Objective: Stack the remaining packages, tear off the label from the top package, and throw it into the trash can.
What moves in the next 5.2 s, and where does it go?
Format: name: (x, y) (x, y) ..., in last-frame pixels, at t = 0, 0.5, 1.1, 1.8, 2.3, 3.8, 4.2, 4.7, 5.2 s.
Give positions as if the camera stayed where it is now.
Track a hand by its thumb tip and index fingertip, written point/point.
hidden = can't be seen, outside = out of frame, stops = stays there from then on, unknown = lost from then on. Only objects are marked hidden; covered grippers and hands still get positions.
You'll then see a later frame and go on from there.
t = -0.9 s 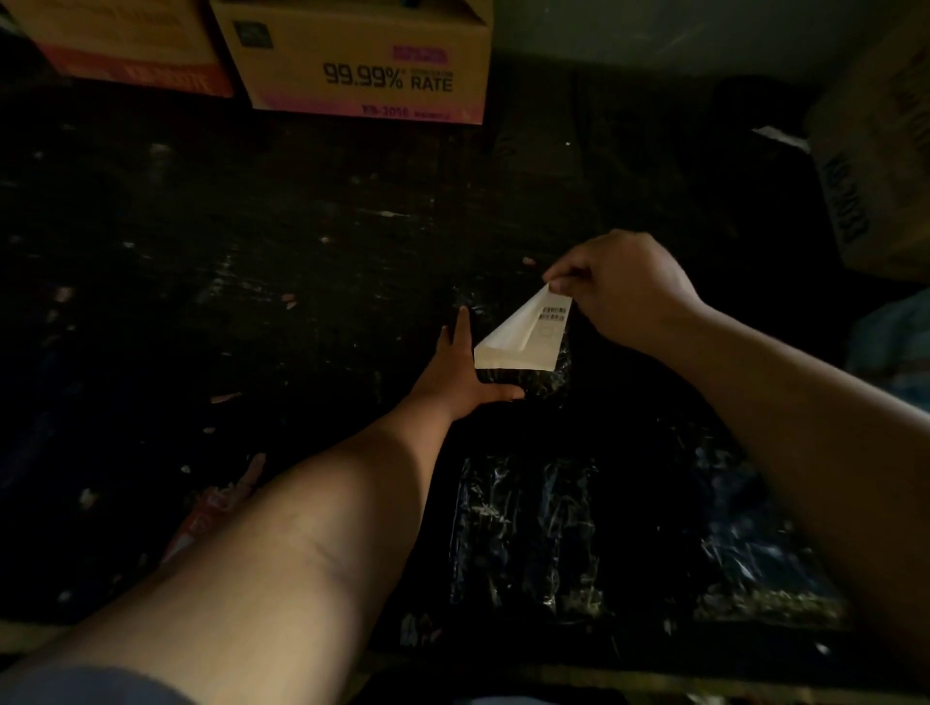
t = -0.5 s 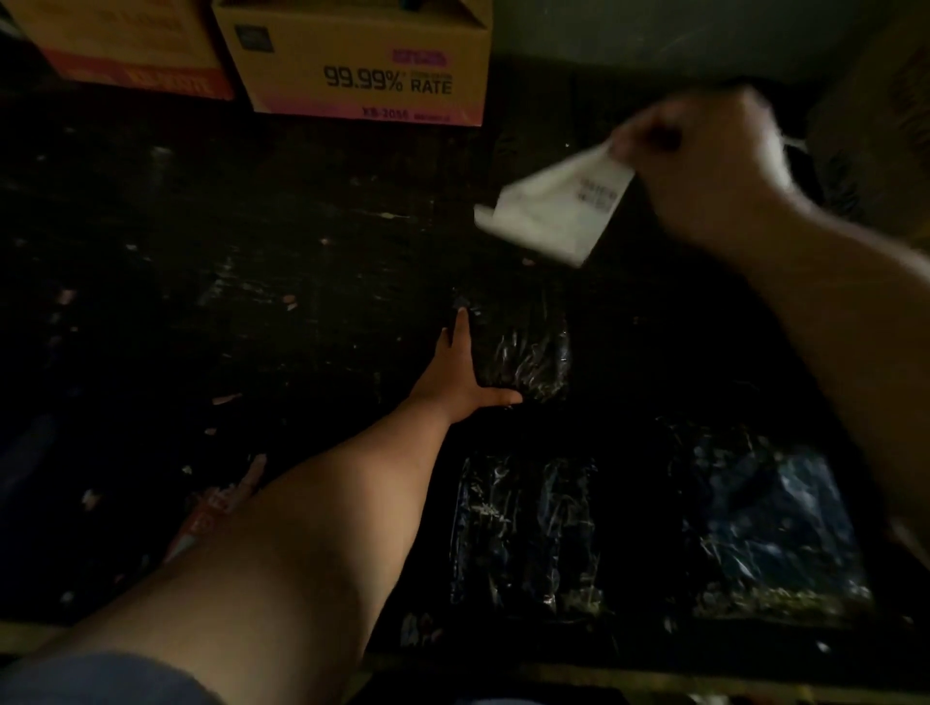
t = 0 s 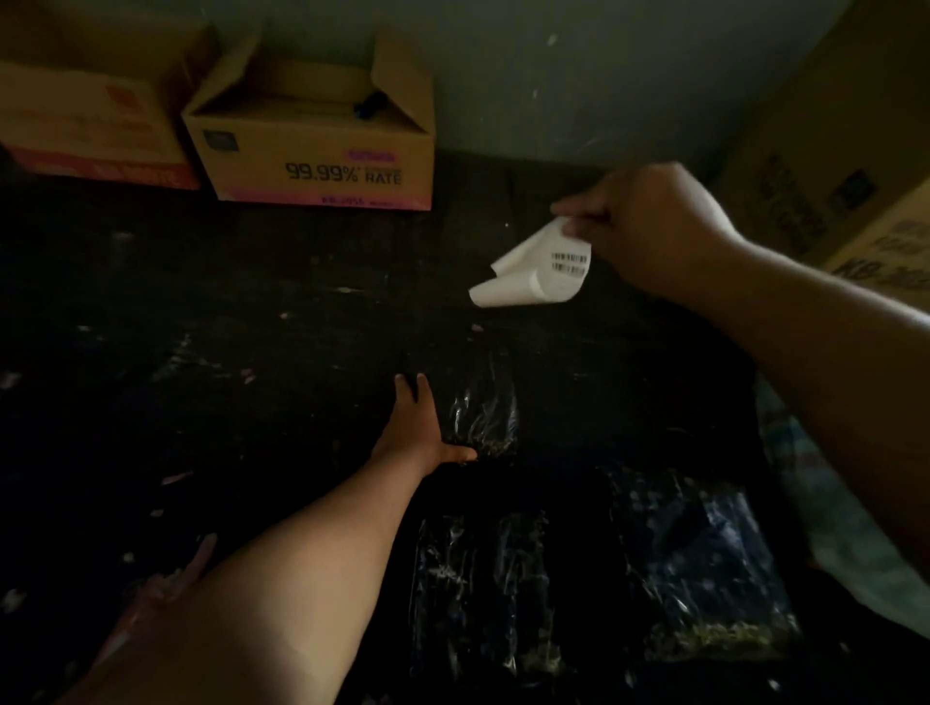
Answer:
white barcode label: (541, 270) (854, 301) outside outside outside hidden hidden hidden hidden
small black plastic-wrapped package: (477, 407) (477, 407) (477, 407) (477, 407) (477, 407) (477, 407) (477, 407) (446, 404) (453, 453)
left hand: (475, 457)/(415, 370) (604, 388)/(560, 341) outside outside outside (436, 433)/(398, 385) (390, 477)/(367, 434) (388, 476)/(366, 431) (384, 544)/(359, 489)
right hand: (568, 218)/(552, 201) outside/(902, 247) outside outside outside (524, 419)/(522, 385) (468, 418)/(490, 391) (464, 401)/(495, 375) (501, 428)/(508, 399)

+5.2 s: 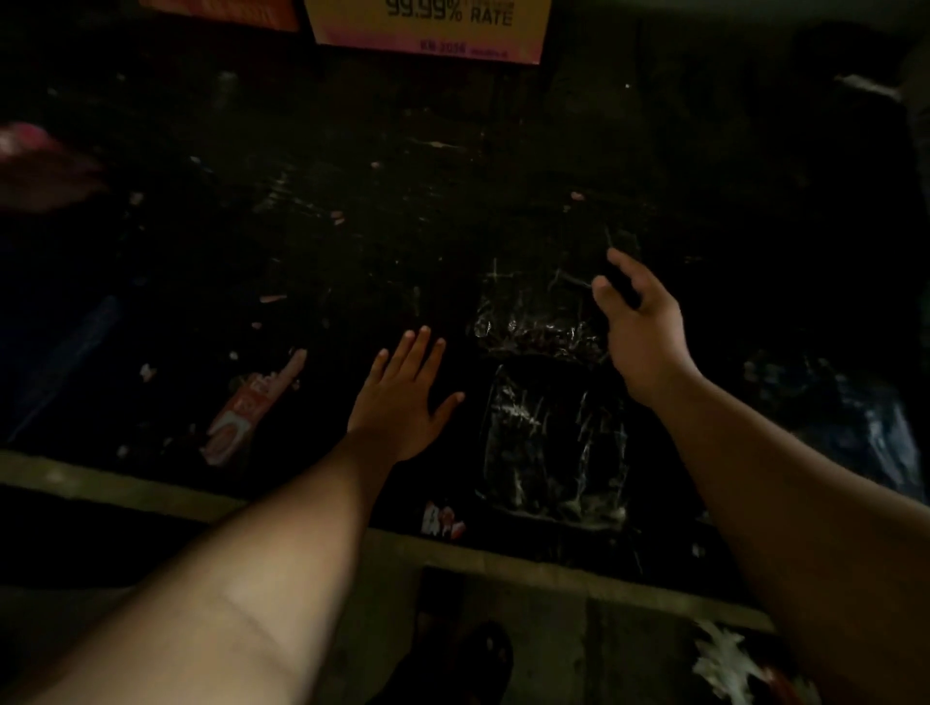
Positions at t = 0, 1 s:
small black plastic-wrapped package: (543, 294) (566, 393)
left hand: (456, 390)/(436, 337) (454, 430)/(428, 369)
right hand: (601, 274)/(614, 248) (618, 415)/(632, 376)

